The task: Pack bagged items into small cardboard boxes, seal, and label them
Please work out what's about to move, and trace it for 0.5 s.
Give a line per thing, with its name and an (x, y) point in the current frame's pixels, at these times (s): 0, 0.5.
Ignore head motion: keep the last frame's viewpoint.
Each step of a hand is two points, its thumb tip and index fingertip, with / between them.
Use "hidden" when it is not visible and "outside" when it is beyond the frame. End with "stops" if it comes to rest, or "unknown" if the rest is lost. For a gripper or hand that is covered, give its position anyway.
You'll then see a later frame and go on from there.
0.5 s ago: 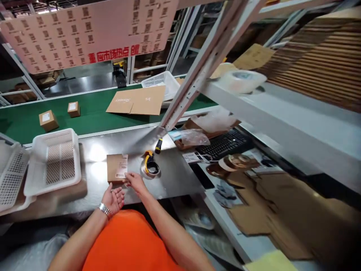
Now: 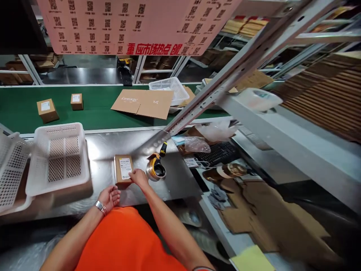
left hand: (113, 186)/(116, 187) (108, 180)/(110, 182)

